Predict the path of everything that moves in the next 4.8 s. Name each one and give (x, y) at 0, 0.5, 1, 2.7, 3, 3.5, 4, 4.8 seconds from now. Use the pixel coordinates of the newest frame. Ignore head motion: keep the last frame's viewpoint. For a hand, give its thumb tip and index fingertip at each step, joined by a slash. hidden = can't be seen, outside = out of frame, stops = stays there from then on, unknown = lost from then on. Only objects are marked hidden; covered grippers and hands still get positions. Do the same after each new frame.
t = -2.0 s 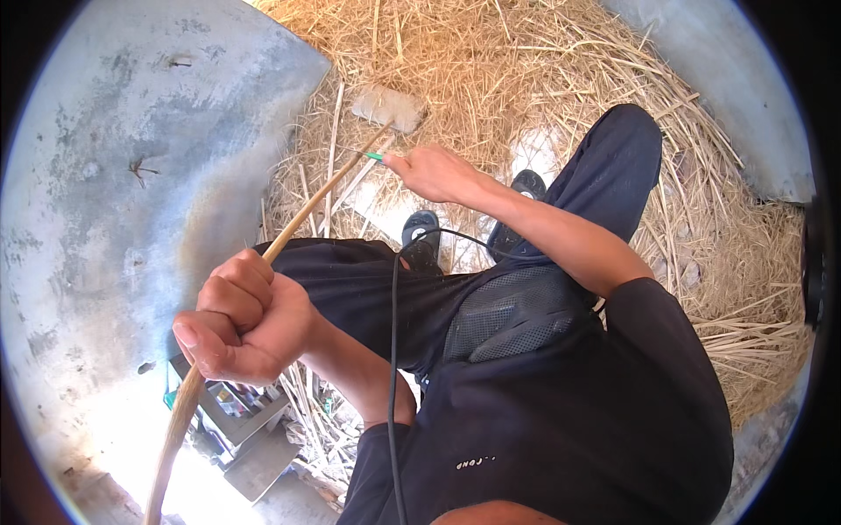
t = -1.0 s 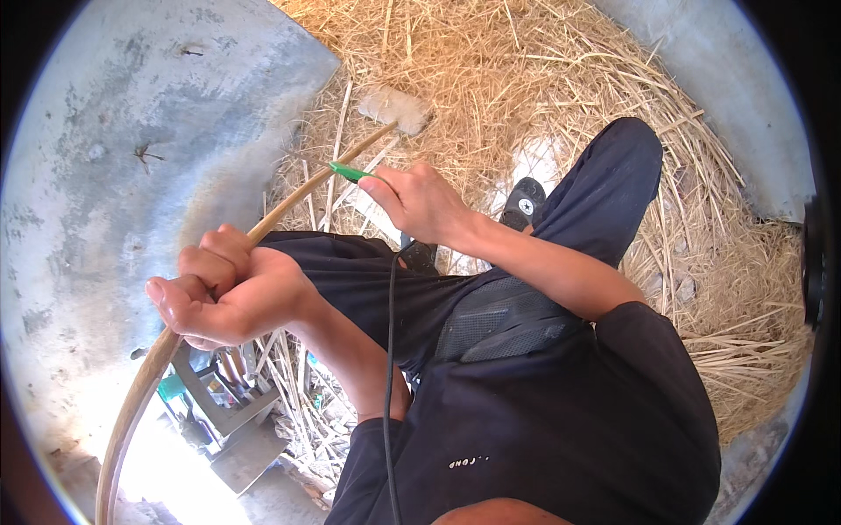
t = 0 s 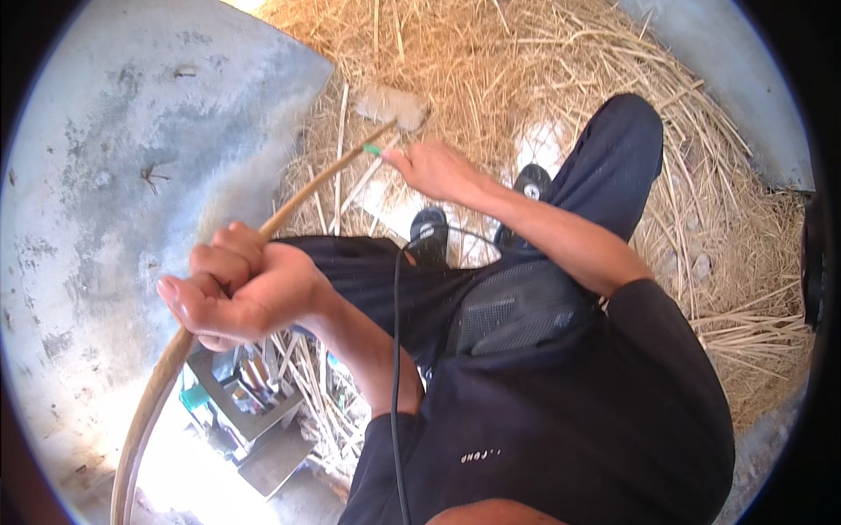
long bamboo strip: (268, 230) (266, 225) (264, 224) (232, 223) (231, 206) (228, 219) (224, 223) (235, 217)
green utility knife: (373, 150) (344, 150) (336, 167) (325, 134) (446, 173) (353, 136) (362, 150) (370, 149)
left hand: (164, 274)/(218, 301) (158, 268)/(218, 303) (159, 265)/(225, 302) (139, 262)/(191, 290) (134, 248)/(187, 279) (129, 267)/(182, 293) (129, 270)/(182, 297) (142, 268)/(192, 299)
right hand: (392, 156)/(427, 182) (365, 161)/(394, 180) (370, 176)/(388, 178) (349, 146)/(360, 153) (454, 176)/(459, 177) (366, 147)/(379, 155) (376, 154)/(397, 162) (379, 157)/(396, 158)

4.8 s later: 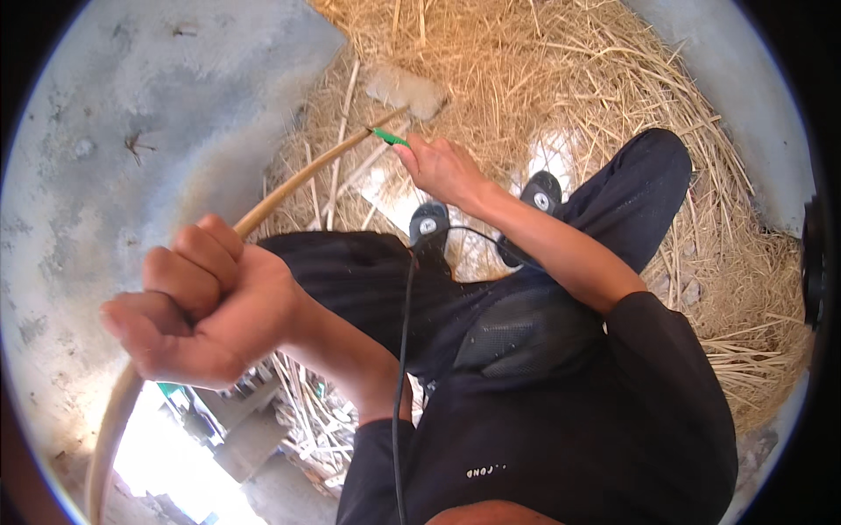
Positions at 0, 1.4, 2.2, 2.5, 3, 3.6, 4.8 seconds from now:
long bamboo strip: (246, 226) (249, 214) (255, 230) (274, 222) (278, 224) (257, 241) (265, 235)
green utility knife: (389, 138) (396, 136) (346, 131) (473, 139) (445, 162) (380, 141) (415, 62)
left hand: (116, 304)/(186, 334) (106, 275)/(183, 310) (119, 285)/(186, 320) (131, 295)/(201, 324) (132, 313)/(208, 334) (123, 320)/(193, 342) (127, 304)/(195, 329)
right hand: (400, 149)/(416, 152) (410, 149)/(422, 147) (370, 150)/(385, 148) (480, 155)/(482, 153) (450, 165)/(453, 160) (395, 150)/(416, 163) (426, 79)/(417, 106)

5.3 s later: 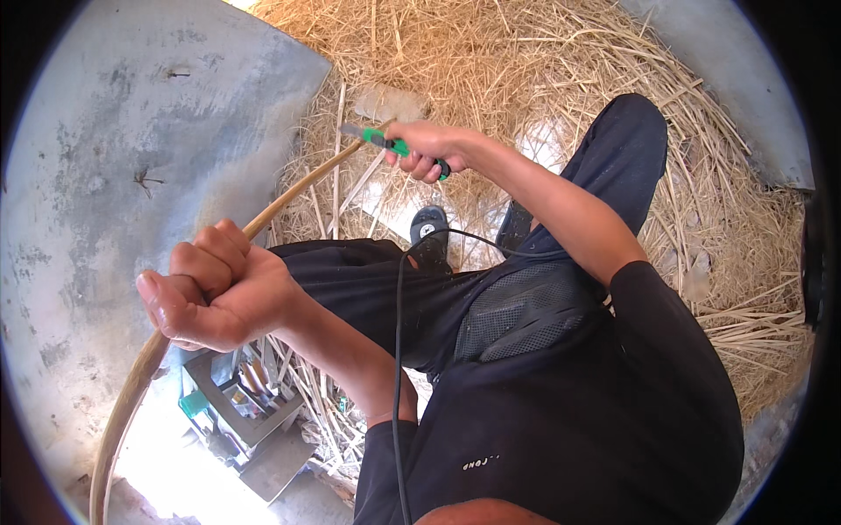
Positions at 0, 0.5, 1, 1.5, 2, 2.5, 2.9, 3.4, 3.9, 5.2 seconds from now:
long bamboo strip: (254, 227) (258, 219) (222, 162) (194, 153) (186, 147) (176, 140) (171, 162) (165, 169) (161, 168) (172, 178)
green utility knife: (384, 142) (456, 139) (395, 130) (401, 123) (405, 122) (365, 104) (380, 104) (395, 102) (409, 127) (363, 112)
left hand: (149, 273)/(200, 309) (148, 270)/(204, 305) (103, 183)/(153, 234) (94, 169)/(126, 221) (91, 153)/(114, 210) (76, 161)/(106, 150) (57, 209)/(91, 167) (56, 205)/(82, 173) (65, 201)/(87, 167) (86, 200)/(108, 239)
right hand: (392, 138)/(397, 165) (456, 148)/(467, 156) (407, 142)/(409, 134) (413, 132)/(419, 128) (416, 130)/(424, 128) (380, 118)/(391, 128) (388, 118)/(398, 124) (399, 105)/(407, 117) (413, 129)/(419, 144) (379, 131)/(381, 129)

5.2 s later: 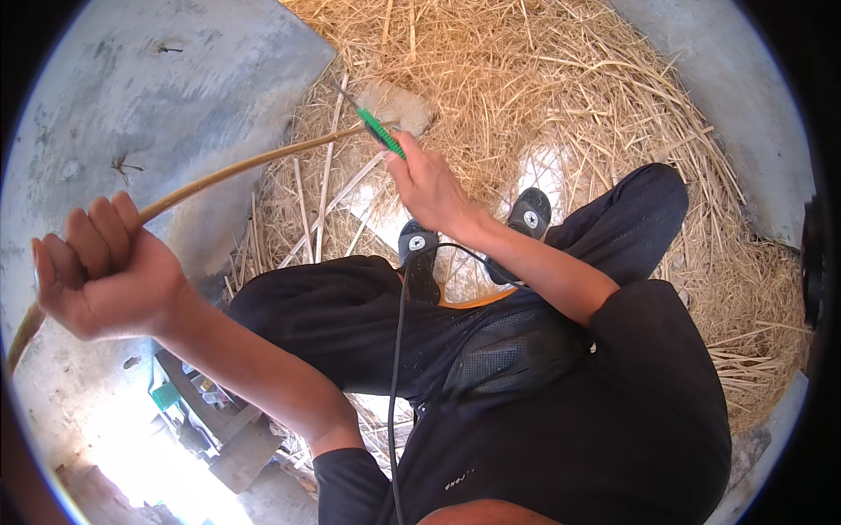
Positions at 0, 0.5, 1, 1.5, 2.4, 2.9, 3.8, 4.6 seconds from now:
long bamboo strip: (152, 210) (170, 216) (177, 213) (187, 220) (189, 214) (189, 216) (178, 220) (201, 217)
green utility knife: (376, 127) (364, 131) (367, 145) (370, 146) (400, 149) (386, 147) (348, 137) (368, 140)
left hand: (50, 249)/(81, 288) (39, 241)/(95, 282) (46, 233)/(104, 289) (48, 236)/(107, 295) (56, 219)/(118, 296) (56, 227)/(116, 300) (59, 249)/(114, 303) (65, 245)/(129, 309)
right hand: (392, 152)/(393, 148) (385, 161)/(389, 155) (387, 164)/(393, 159) (386, 160)/(397, 153) (404, 166)/(410, 160) (394, 159)/(404, 158) (356, 152)/(368, 154) (376, 157)/(388, 157)

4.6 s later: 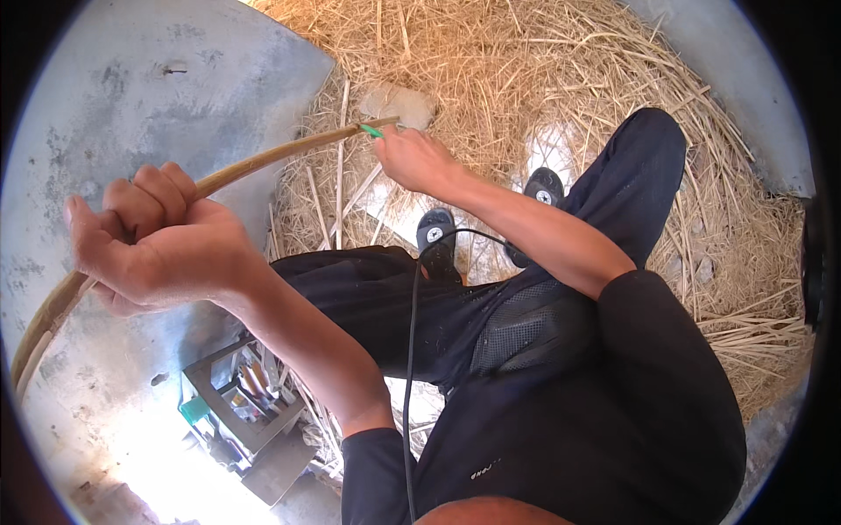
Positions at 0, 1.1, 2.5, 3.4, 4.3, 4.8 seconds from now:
long bamboo strip: (209, 184) (185, 179) (163, 144) (163, 164) (161, 207) (167, 173)
green utility knife: (371, 131) (408, 129) (393, 106) (422, 111) (418, 78) (439, 146)
left hand: (83, 207)/(139, 272) (75, 197)/(105, 263) (69, 156)/(80, 195) (80, 186)/(90, 219) (60, 263)/(72, 296) (74, 188)/(80, 219)
right hand: (379, 146)/(392, 146) (422, 141)/(424, 137) (399, 114)/(403, 109) (423, 119)/(426, 117) (430, 86)/(434, 95) (440, 148)/(446, 150)

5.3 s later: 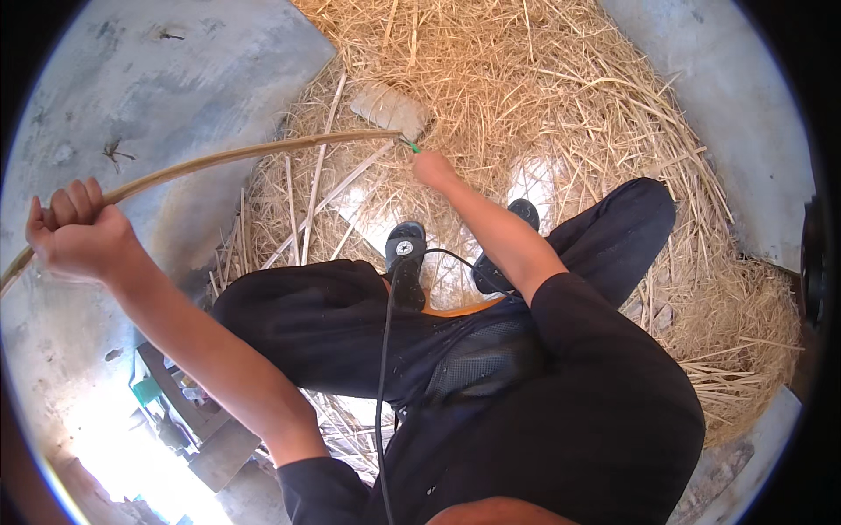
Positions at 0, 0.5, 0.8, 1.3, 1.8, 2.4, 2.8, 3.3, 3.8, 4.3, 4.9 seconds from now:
long bamboo strip: (131, 188) (172, 247) (216, 282) (226, 322) (274, 278) (236, 385) (238, 386) (279, 311) (283, 302) (268, 314) (264, 304)
green utility knife: (415, 148) (378, 110) (373, 173) (408, 146) (411, 146) (403, 162) (404, 156) (393, 146) (427, 146) (417, 133) (394, 158)
left hand: (42, 200)/(60, 246) (81, 285)/(121, 314) (112, 339)/(157, 342) (147, 431)/(165, 367) (168, 451)/(195, 362) (204, 474)/(208, 379) (207, 480)/(211, 378) (175, 462)/(187, 360) (172, 446)/(189, 357) (182, 448)/(190, 366) (175, 452)/(187, 367)
right hand: (417, 157)/(423, 160) (398, 136)/(398, 140) (391, 206)/(390, 193) (424, 178)/(418, 173) (423, 171)/(431, 169) (411, 173)/(421, 167) (412, 173)/(424, 168) (417, 165)/(422, 157) (435, 185)/(438, 168) (427, 150)/(432, 155) (401, 169)/(425, 184)

